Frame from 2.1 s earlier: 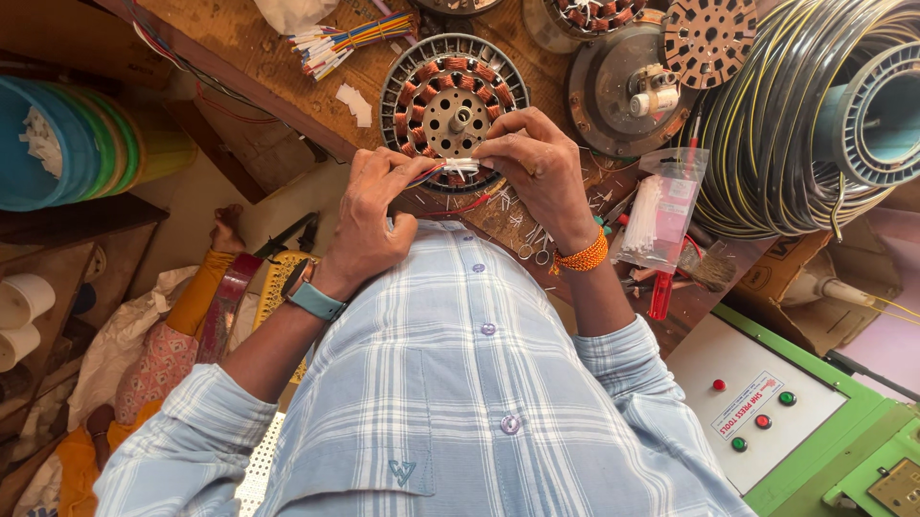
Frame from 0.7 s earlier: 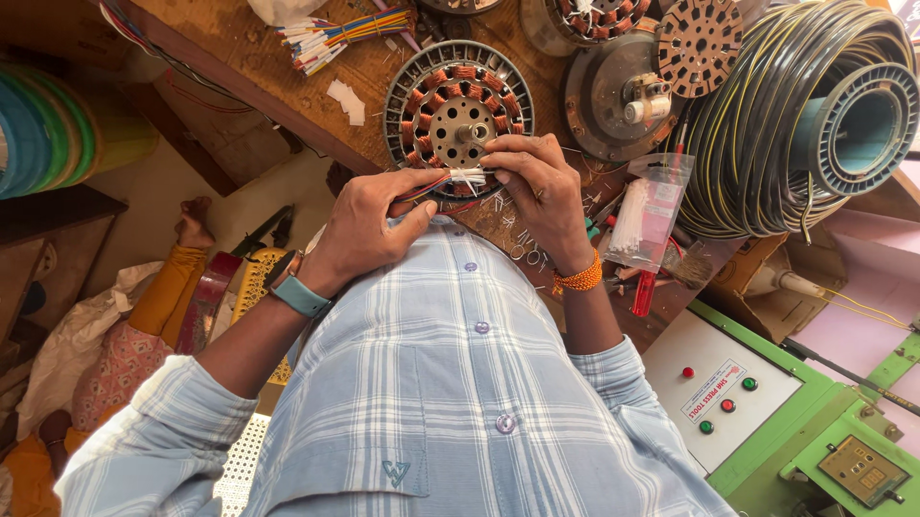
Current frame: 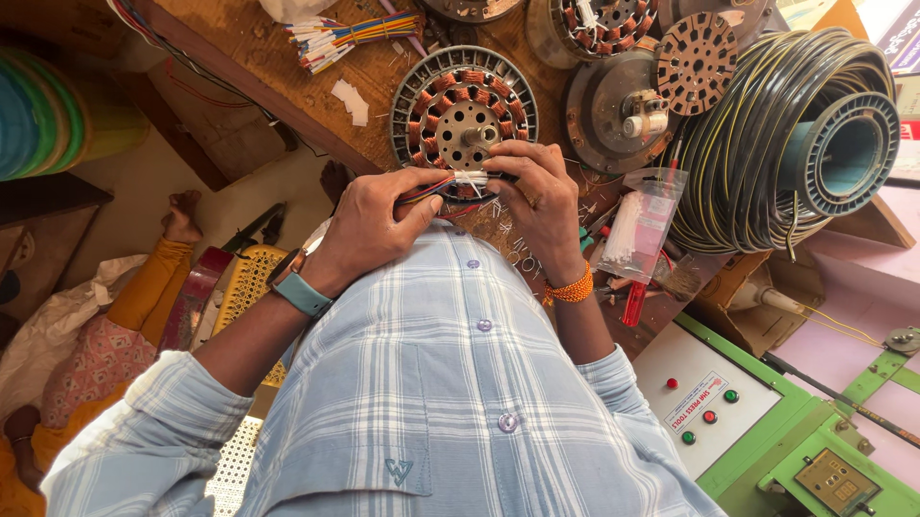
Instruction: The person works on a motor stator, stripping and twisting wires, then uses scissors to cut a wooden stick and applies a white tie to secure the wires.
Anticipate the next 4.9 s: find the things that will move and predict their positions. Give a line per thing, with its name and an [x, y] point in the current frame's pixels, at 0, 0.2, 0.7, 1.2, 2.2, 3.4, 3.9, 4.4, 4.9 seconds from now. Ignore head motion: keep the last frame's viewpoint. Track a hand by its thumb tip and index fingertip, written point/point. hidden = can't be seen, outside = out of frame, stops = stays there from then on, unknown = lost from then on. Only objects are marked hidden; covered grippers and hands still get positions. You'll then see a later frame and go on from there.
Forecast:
left hand: [439, 204]/[445, 174] [436, 215]/[445, 175] [428, 201]/[438, 157] [467, 187]/[472, 161] [439, 177]/[430, 168] [435, 175]/[444, 164] [463, 188]/[472, 162] [472, 185]/[471, 166] [477, 182]/[468, 161]
right hand: [485, 183]/[488, 161] [486, 181]/[487, 162] [484, 178]/[486, 163] [517, 176]/[510, 162] [525, 163]/[508, 152] [472, 188]/[482, 171] [478, 189]/[483, 171] [499, 174]/[496, 160] [495, 174]/[493, 161]

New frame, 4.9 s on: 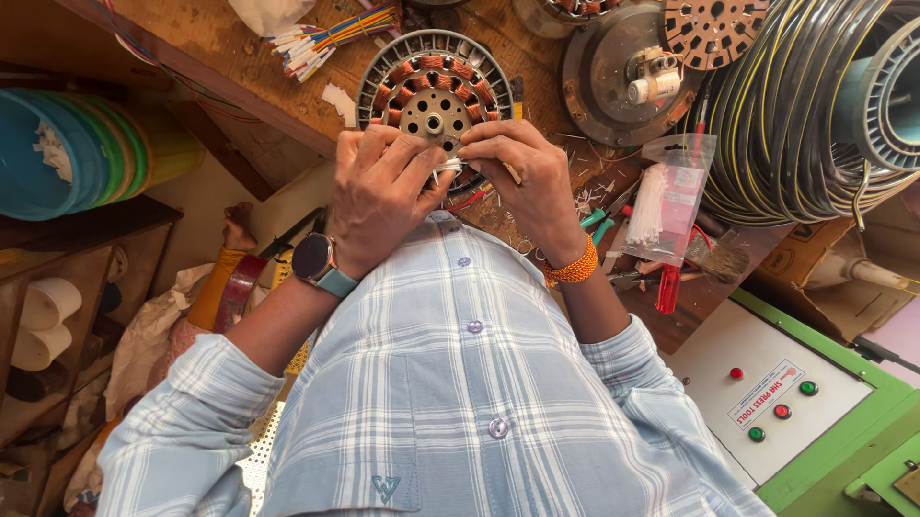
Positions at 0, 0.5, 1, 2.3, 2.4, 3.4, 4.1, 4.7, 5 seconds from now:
left hand: [451, 174]/[438, 153] [445, 170]/[443, 149] [449, 169]/[442, 157] [417, 168]/[406, 166] [419, 164]/[409, 165] [429, 167]/[421, 162] [429, 179]/[426, 154] stops

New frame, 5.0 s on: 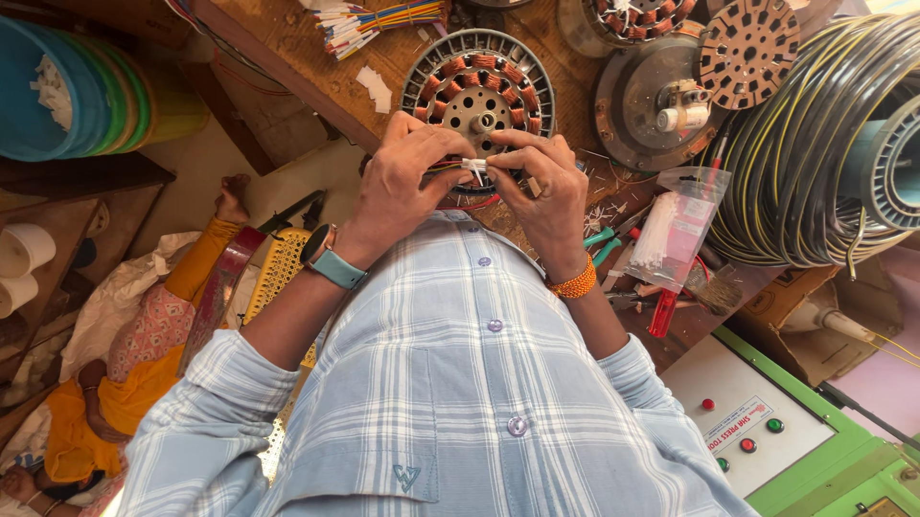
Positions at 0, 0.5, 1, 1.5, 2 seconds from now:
right hand: [490, 170]/[494, 161] [489, 175]/[499, 145] [485, 137]/[493, 146] [616, 107]/[586, 120] [626, 201]/[599, 205]

